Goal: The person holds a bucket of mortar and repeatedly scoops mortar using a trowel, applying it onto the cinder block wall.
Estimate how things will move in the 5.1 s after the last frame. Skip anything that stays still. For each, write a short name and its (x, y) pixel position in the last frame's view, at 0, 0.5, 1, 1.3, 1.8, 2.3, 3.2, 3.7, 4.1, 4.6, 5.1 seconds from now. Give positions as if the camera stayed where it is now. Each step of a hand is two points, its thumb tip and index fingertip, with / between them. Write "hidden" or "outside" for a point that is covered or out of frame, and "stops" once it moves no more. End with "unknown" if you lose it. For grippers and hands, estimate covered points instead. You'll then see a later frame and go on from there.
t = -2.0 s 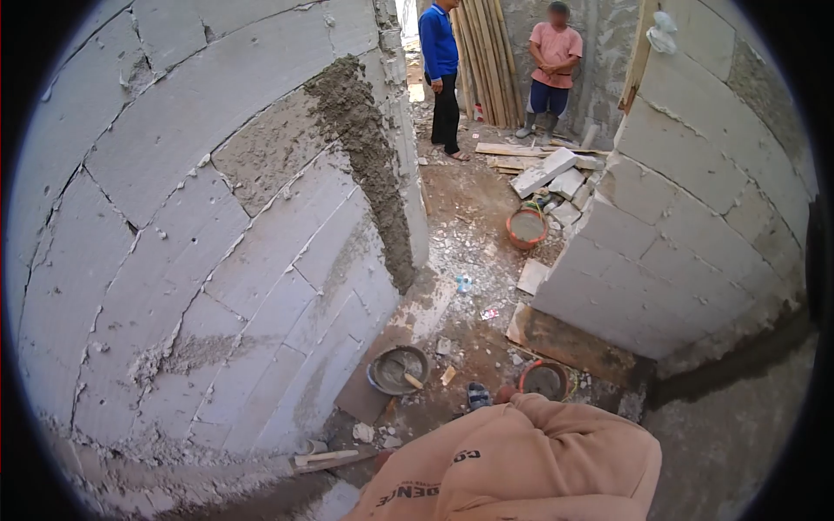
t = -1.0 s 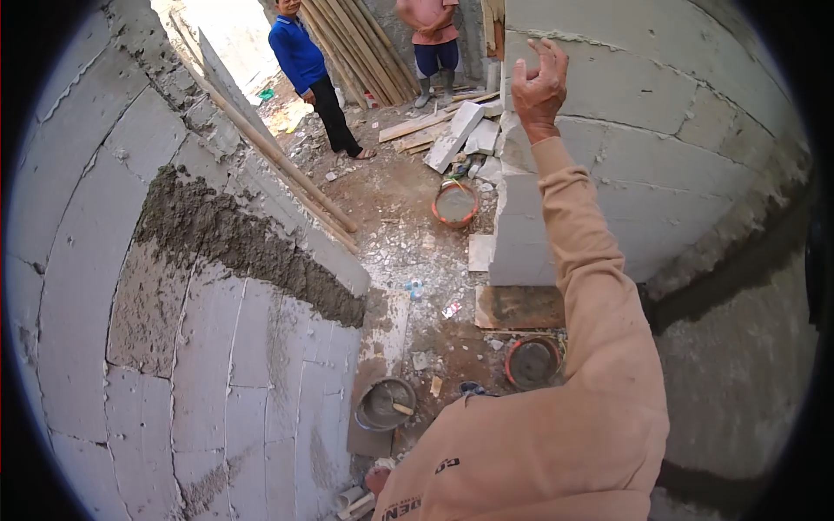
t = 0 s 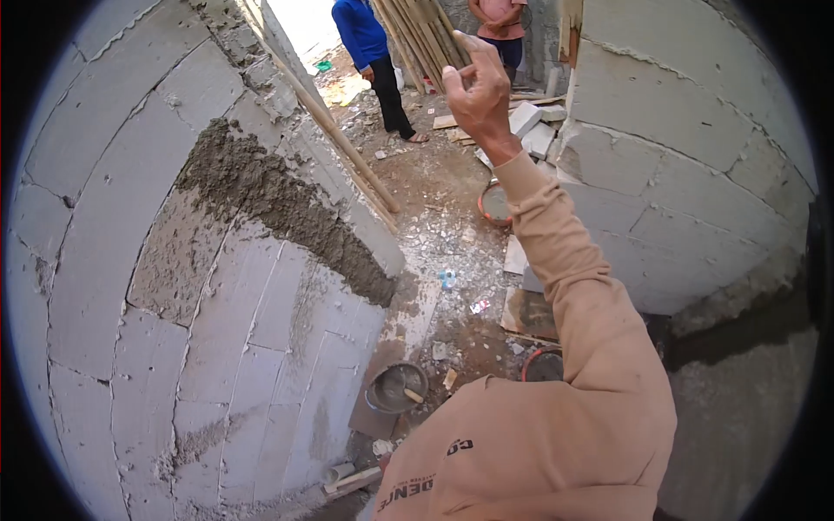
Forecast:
left hand: (395, 444)/(395, 446) (408, 452)/(409, 454) (402, 452)/(404, 455) (393, 448)/(396, 451) (378, 436)/(381, 437) (405, 485)/(408, 486) (401, 448)/(404, 449) (400, 472)/(401, 472) (406, 488)/(405, 487) (408, 469)/(409, 470) (399, 469)/(400, 470)
right hand: (456, 67)/(461, 35) (465, 303)/(462, 298) (511, 391)/(511, 384) (486, 379)/(488, 374) (262, 238)/(283, 166) (312, 372)/(306, 357) (491, 372)/(496, 372) (488, 202)/(483, 195) (488, 280)/(480, 266) (514, 389)/(515, 385) (495, 382)/(497, 379)

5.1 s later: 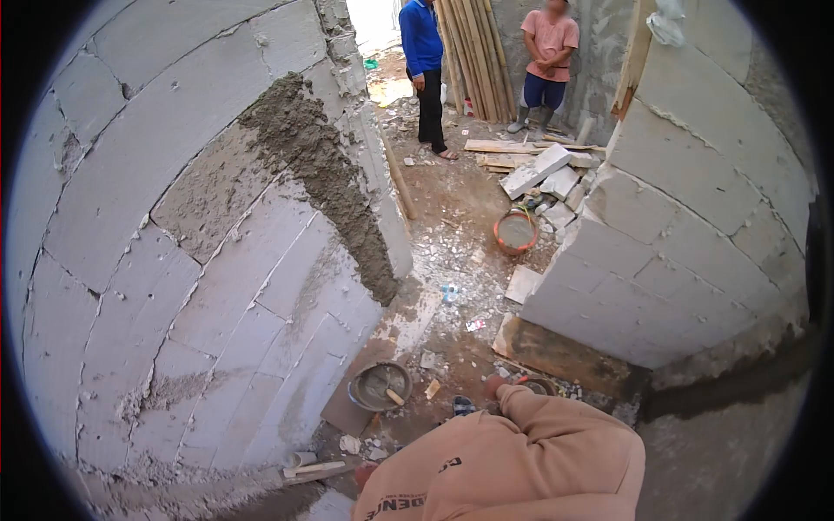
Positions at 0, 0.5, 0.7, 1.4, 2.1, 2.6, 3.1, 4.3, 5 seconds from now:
left hand: (375, 462)/(376, 463) (370, 467)/(368, 467) (370, 468)/(365, 467) (373, 466)/(369, 466) (377, 455)/(373, 456) (378, 456)/(375, 458) (366, 467)/(363, 469) (387, 440)/(385, 439) (379, 441)/(379, 440)
right hand: (486, 393)/(488, 391) (459, 416)/(465, 414) (461, 418)/(465, 417) (464, 417)/(467, 416) (469, 410)/(473, 408) (473, 414)/(478, 413) (460, 422)/(464, 419) (488, 398)/(491, 398) (486, 386)/(488, 387)

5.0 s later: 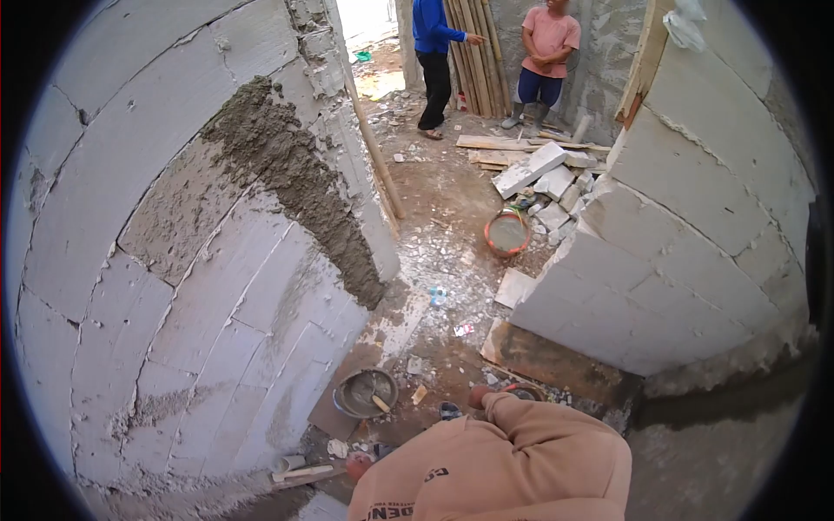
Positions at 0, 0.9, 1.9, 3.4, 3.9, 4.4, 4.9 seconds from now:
grey mortar bucket with blue handle: (366, 393) (366, 393) (366, 393) (329, 420) (304, 439) (299, 439) (292, 447)
trowel with wooden handle: (375, 400) (375, 400) (375, 400) (356, 408) (323, 432) (312, 455) (312, 455)
left hand: (361, 455)/(362, 454) (325, 474)/(327, 475) (365, 435)/(365, 437) (318, 441)/(311, 432) (285, 462)/(282, 459) (283, 460)/(280, 456) (280, 466)/(277, 466)
right hand: (471, 401)/(473, 401) (417, 425)/(420, 424) (383, 395)/(385, 394) (363, 428)/(366, 420) (331, 447)/(342, 443) (632, 295)/(635, 299) (450, 409)/(455, 407)

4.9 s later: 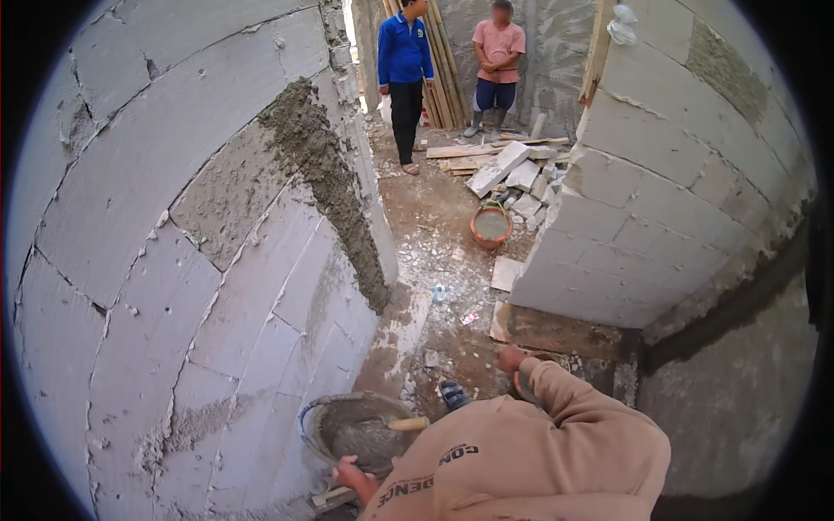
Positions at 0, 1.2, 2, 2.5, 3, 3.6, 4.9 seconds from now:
grey mortar bucket with blue handle: (358, 434) (392, 414) (408, 421) (420, 445) (404, 443) (370, 432) (361, 456)
trowel with wooden handle: (394, 425) (400, 406) (342, 150) (290, 58) (376, 304) (392, 416) (399, 465)
left hand: (350, 458)/(345, 461) (379, 443)/(369, 437) (415, 456)/(406, 461) (434, 475)/(428, 480) (414, 476)/(406, 477) (371, 459)/(360, 454) (360, 483)/(349, 479)
right hand: (495, 363)/(498, 362) (407, 411)/(422, 412) (359, 171)/(362, 176) (292, 59)/(284, 76) (402, 315)/(386, 318) (422, 416)/(421, 410) (429, 458)/(428, 457)

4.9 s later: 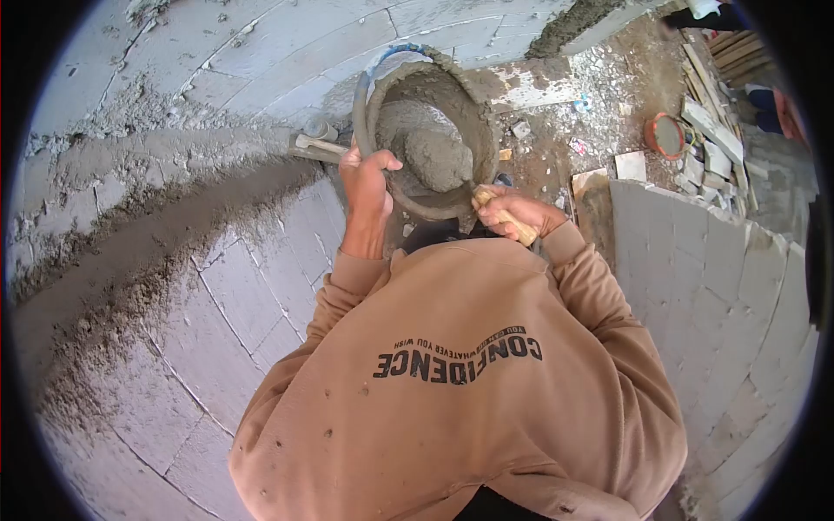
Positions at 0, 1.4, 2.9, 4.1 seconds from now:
grey mortar bucket with blue handle: (426, 134) (478, 153) (493, 154) (475, 177)
trowel with wooden handle: (472, 189) hidden hidden (493, 193)
left hand: (395, 161)/(387, 144) (442, 190)/(424, 183) (456, 184)/(441, 174) (429, 200)/(415, 170)

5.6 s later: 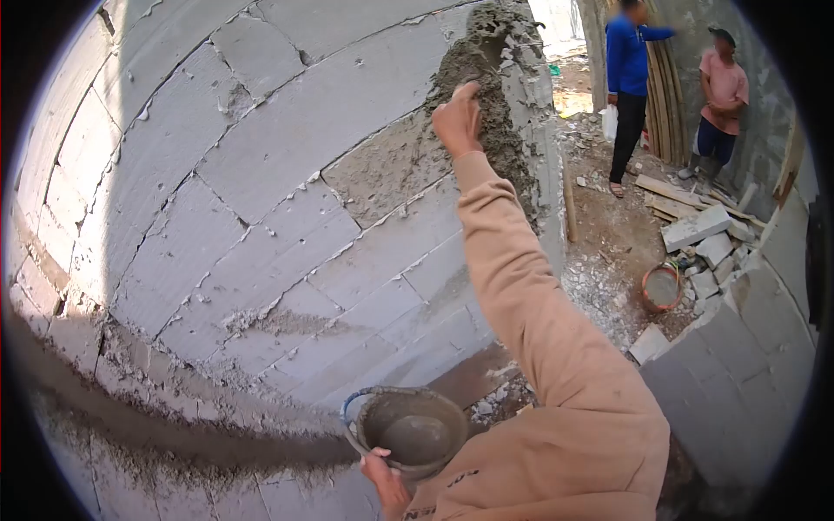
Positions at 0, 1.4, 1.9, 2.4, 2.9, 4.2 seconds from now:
grey mortar bucket with blue handle: (409, 430) (407, 430) (416, 420) (421, 417) (418, 422) (384, 454)
trowel with wooden handle: (477, 72) (462, 352) (582, 93) (461, 114) (481, 56) (417, 446)
left hand: (383, 453)/(377, 453) (380, 449)/(372, 437) (390, 440)/(380, 431) (394, 437)/(388, 439) (393, 441)/(387, 440) (363, 465)/(356, 436)
right hand: (448, 101)/(468, 90) (464, 387)/(455, 365) (534, 93)/(561, 87) (446, 143)/(452, 134) (464, 65)/(467, 63) (420, 456)/(426, 460)

